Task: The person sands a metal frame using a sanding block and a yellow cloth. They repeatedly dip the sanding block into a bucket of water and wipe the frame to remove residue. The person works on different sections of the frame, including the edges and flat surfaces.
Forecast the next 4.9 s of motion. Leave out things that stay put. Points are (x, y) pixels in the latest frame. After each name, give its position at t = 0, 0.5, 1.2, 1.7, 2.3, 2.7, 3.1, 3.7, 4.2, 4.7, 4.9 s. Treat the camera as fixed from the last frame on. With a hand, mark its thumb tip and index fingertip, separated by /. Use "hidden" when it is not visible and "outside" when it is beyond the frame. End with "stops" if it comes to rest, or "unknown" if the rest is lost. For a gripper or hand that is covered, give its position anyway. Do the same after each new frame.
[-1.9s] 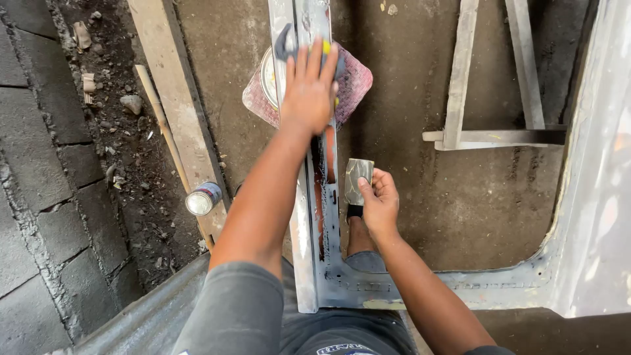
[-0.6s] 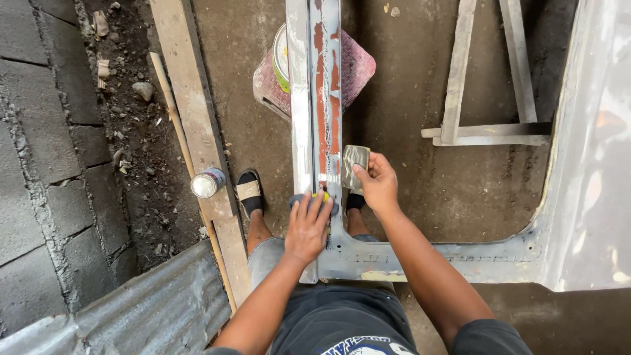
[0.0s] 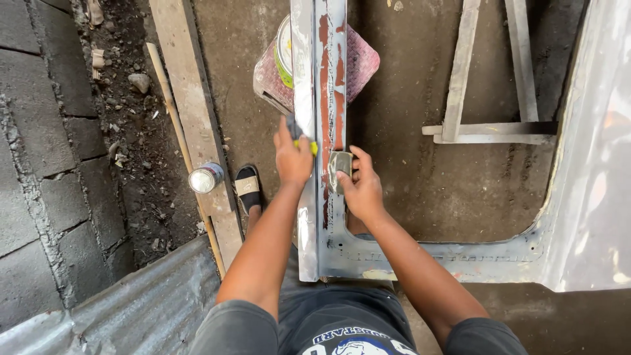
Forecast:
yellow and gray cloth: (302, 138) (297, 129) stops
gray sanding block: (340, 171) (327, 139) (323, 105) (325, 110) (323, 90) (324, 119) (324, 156) (324, 149) (322, 110) (322, 89) (323, 157)
left hand: (303, 136)/(284, 115) (296, 120)/(289, 129) stops
right hand: (340, 174)/(351, 150) (325, 145)/(330, 126) (321, 112)/(325, 92) (322, 115)/(325, 97) (321, 100)/(325, 81) (321, 123)/(323, 105) (322, 157)/(324, 140) (323, 153)/(326, 135) (322, 113)/(324, 94) (321, 91)/(324, 70) (322, 159)/(325, 141)

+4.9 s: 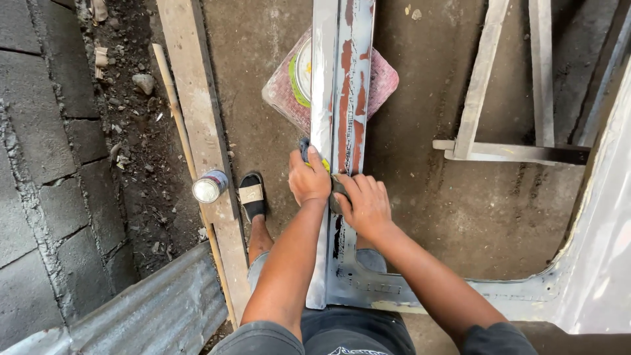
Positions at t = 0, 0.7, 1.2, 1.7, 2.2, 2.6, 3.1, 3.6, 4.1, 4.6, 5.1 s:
yellow and gray cloth: (311, 153) (310, 152) (310, 151) (311, 153) (311, 152) (311, 151) (311, 154) (308, 157) (351, 151) (368, 23) (351, 146)
gray sanding block: (338, 193) (340, 162) (338, 171) (339, 166) (341, 129) (347, 51) (344, 66) (358, 171) (375, 173) (381, 178) (385, 184)
left hand: (311, 146)/(304, 152) (313, 147)/(305, 154) (311, 147)/(304, 152) (312, 146)/(302, 150) (312, 147)/(305, 153) (312, 146)/(306, 152) (312, 146)/(305, 152) (313, 155)/(295, 148) (358, 178)/(345, 146) (356, 32)/outside (338, 159)/(355, 135)
right hand: (337, 195)/(340, 176) (341, 163)/(342, 145) (342, 177)/(341, 157) (341, 162)/(343, 142) (340, 132)/(345, 112) (346, 59)/(351, 37) (345, 69)/(347, 48) (354, 174)/(359, 157) (372, 172)/(381, 157) (379, 179)/(386, 161) (382, 184)/(388, 165)

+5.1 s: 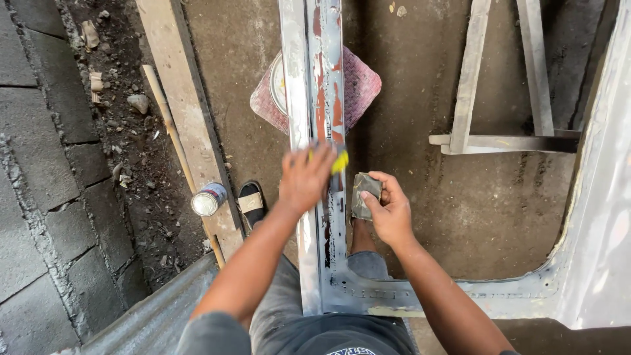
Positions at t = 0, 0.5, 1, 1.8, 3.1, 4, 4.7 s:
yellow and gray cloth: (330, 159) (287, 122) stops
gray sanding block: (366, 194) (331, 169) (317, 113) (316, 75) (316, 129) (316, 73) (315, 134)
left hand: (319, 172)/(333, 147) (290, 128)/(274, 120) (285, 126)/(274, 125) stops
right hand: (363, 194)/(369, 176) (330, 171)/(333, 151) (316, 114)/(317, 92) (314, 79)/(317, 57) (316, 132)/(316, 110) (317, 77)/(317, 54) (317, 138)/(317, 117)

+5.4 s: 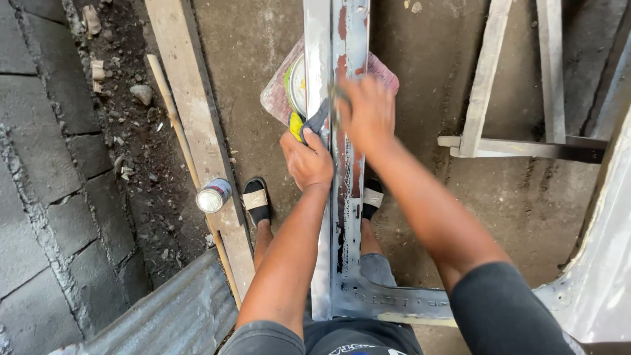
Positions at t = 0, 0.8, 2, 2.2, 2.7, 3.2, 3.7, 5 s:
yellow and gray cloth: (305, 123) (305, 123) (304, 124) (305, 123) (328, 165) (355, 69) (345, 221) outside
gray sanding block: (339, 101) (340, 101) (337, 147) (339, 70) (356, 206) (376, 207) (376, 225) outside
left hand: (309, 132)/(294, 131) (307, 130)/(295, 129) (309, 130)/(296, 129) (309, 131)/(294, 130) (327, 182)/(316, 159) (359, 78)/(358, 49) (347, 247)/(349, 225) outside
right hand: (339, 103)/(341, 82) (338, 107)/(342, 84) (338, 146)/(336, 127) (335, 81)/(336, 61) (354, 208)/(356, 192) (373, 204)/(378, 191) (372, 223)/(378, 207) outside

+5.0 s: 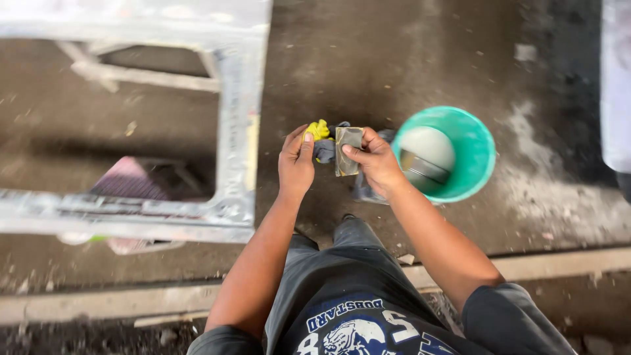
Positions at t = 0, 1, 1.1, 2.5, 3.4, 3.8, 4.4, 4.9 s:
yellow and gray cloth: (319, 139) (459, 145) (468, 140) (477, 125) stops
gray sanding block: (348, 151) (492, 155) (489, 153) (497, 147) (490, 146) (493, 141) (506, 126) (504, 131)
left hand: (310, 138)/(313, 130) (468, 150)/(472, 134) (480, 154)/(486, 135) (486, 163)/(495, 141) (477, 161)/(484, 140) (484, 157)/(492, 132) (502, 122)/(508, 114) (505, 129)/(516, 104)
right hand: (346, 147)/(348, 138) (493, 157)/(500, 153) (490, 154)/(497, 154) (506, 147)/(505, 147) (495, 147)/(495, 145) (496, 141)/(497, 140) (516, 135)/(505, 132) (508, 136)/(503, 131)

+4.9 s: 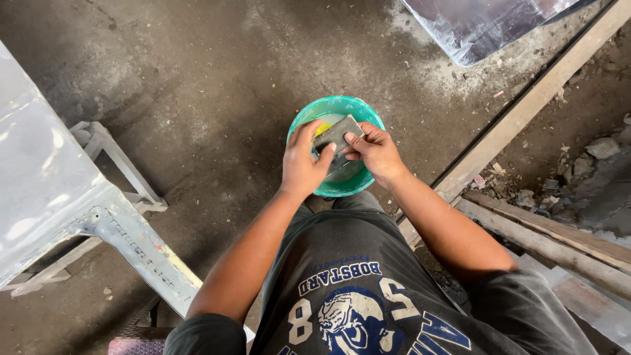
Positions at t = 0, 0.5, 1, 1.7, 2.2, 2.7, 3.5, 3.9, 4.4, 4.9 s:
yellow and gray cloth: (322, 129) (322, 129) (319, 131) (335, 121) (346, 127) (356, 119) (365, 119) (376, 109) (357, 124) (341, 127)
gray sanding block: (338, 140) (310, 134) (311, 160) (311, 142) (318, 142) (332, 146) (315, 153) (309, 154) (321, 146) (329, 140)
left hand: (333, 145)/(322, 123) (311, 138)/(307, 138) (312, 164)/(307, 163) (313, 148)/(305, 147) (321, 143)/(315, 142) (333, 148)/(331, 149) (315, 155)/(310, 159) (309, 155)/(304, 160) (322, 152)/(316, 153) (348, 146)/(344, 148)
right hand: (349, 134)/(343, 132) (351, 128)/(353, 115) (325, 151)/(322, 128) (339, 130)/(343, 126) (348, 125)/(350, 125) (364, 109)/(362, 106) (381, 106)/(379, 103) (389, 100)/(388, 99) (369, 133)/(359, 118) (340, 117)/(336, 116)

